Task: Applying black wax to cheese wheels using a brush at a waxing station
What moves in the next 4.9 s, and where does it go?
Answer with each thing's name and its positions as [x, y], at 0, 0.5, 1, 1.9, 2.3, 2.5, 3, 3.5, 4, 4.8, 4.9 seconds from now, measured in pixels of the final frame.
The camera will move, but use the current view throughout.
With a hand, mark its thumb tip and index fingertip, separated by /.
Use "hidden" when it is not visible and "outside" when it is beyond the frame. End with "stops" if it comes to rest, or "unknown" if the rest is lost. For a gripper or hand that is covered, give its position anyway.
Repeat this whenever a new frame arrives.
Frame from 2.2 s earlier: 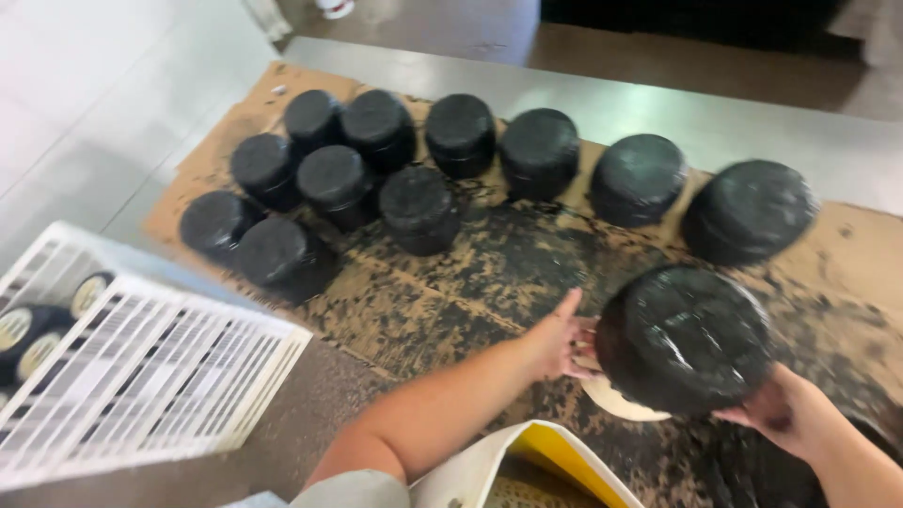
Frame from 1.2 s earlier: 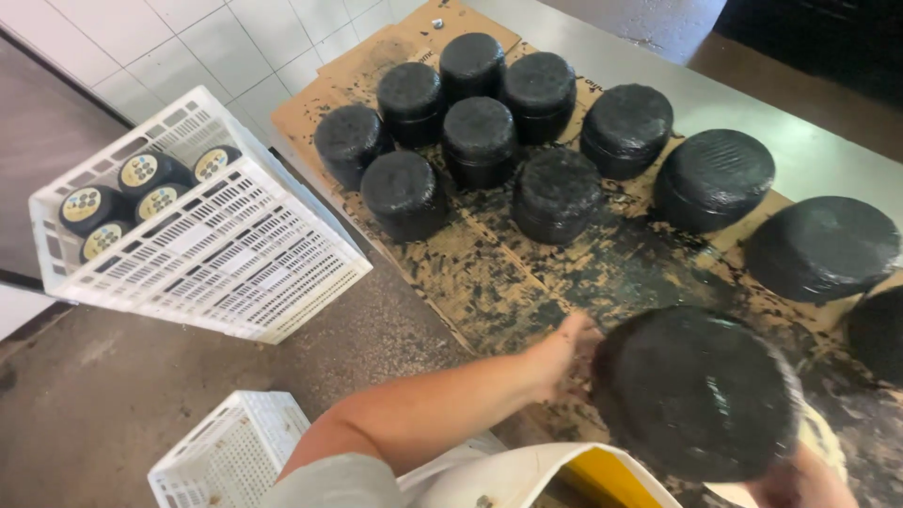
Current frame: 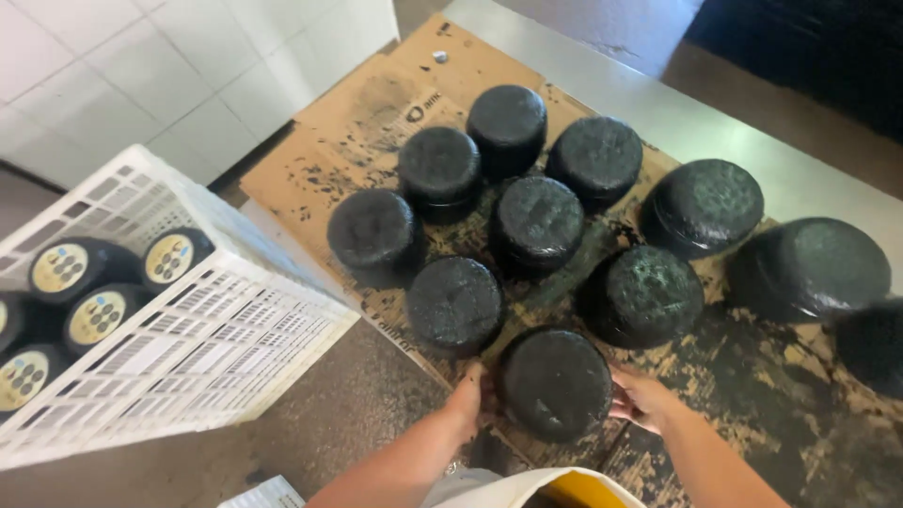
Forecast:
left hand: [483, 368]/[495, 381] [411, 478]/[397, 475] outside unknown

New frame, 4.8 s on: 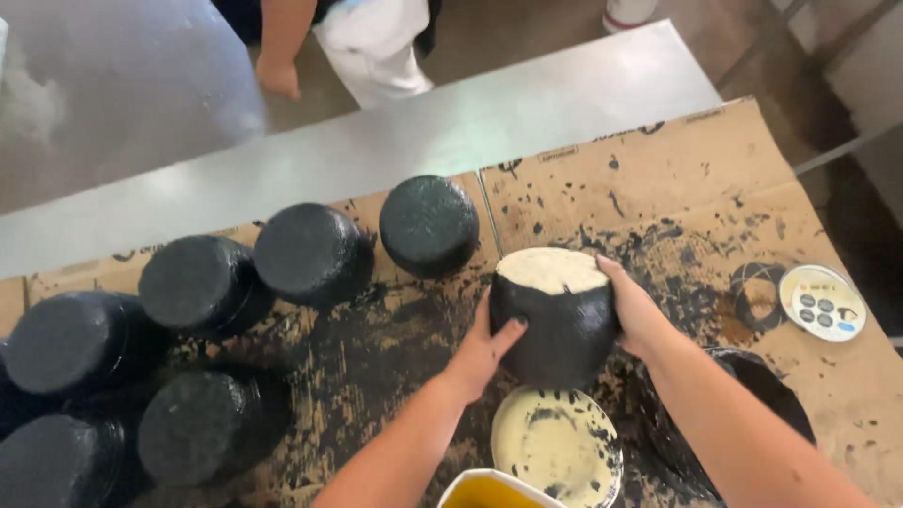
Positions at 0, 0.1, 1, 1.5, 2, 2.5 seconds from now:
black waxed cheese wheel: [555, 317] [569, 311] [576, 464] [572, 453] stops
round cheese label: [821, 303] [821, 303] [821, 303] [821, 303] [827, 302] [902, 290]
left hand: [536, 308]/[500, 278] [549, 360]/[497, 284] outside/[481, 448] outside outside outside
right hand: [592, 246]/[585, 266] [634, 274]/[610, 262] outside/[746, 435] [866, 385]/outside [818, 329]/[836, 296] outside

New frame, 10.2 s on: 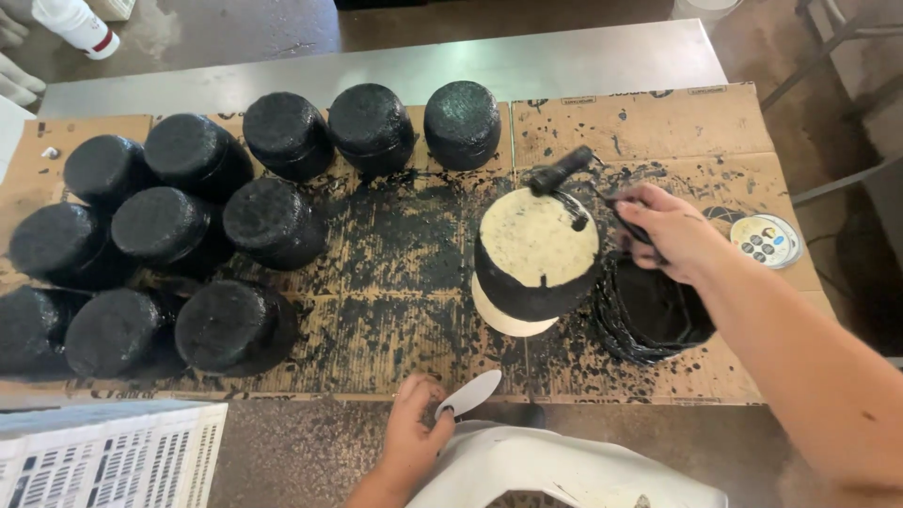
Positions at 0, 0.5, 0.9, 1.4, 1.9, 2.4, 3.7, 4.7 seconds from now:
round cheese label: [468, 394] [440, 365] [432, 350] [419, 344] [406, 343] [402, 341] [407, 359] [381, 359]
small black wax roller: [595, 195] [585, 182] [630, 191] [502, 180] [566, 186] [665, 253] [524, 237] [586, 267]
left hand: [447, 411]/[444, 404] [417, 382]/[417, 376] [410, 367]/[408, 363] [399, 360]/[399, 357] [387, 356]/[384, 357] [382, 354]/[379, 352] [379, 366]/[376, 362] [359, 371]/[354, 373]
right hand: [625, 211]/[615, 206] [611, 192]/[603, 195] [657, 186]/[644, 202] [524, 172]/[523, 179] [588, 190]/[594, 194] [693, 259]/[693, 267] [545, 252]/[546, 249] [609, 295]/[604, 287]

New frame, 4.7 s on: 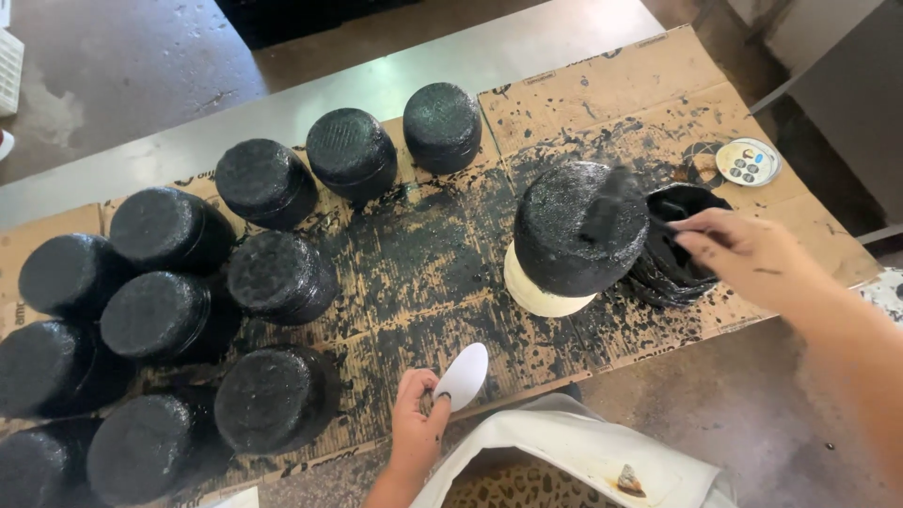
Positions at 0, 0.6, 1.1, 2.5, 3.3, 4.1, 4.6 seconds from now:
round cheese label: [461, 377] [467, 375] [465, 376] [611, 179] [611, 194] stops
small black wax roller: [652, 222] [617, 217] [675, 248] [756, 234] [760, 238] [696, 297] [696, 303]
left hand: [445, 397]/[439, 400] [449, 393]/[446, 390] [447, 393]/[445, 396] [589, 205]/[595, 201] [603, 219]/[597, 198] [604, 230]/[609, 173] [599, 217]/[602, 173]
right hand: [689, 241]/[676, 236] [640, 233]/[631, 225] [790, 311]/[710, 270] [782, 252]/[771, 251] [776, 272]/[775, 261] [705, 320]/[710, 317] [714, 324]/[726, 307]

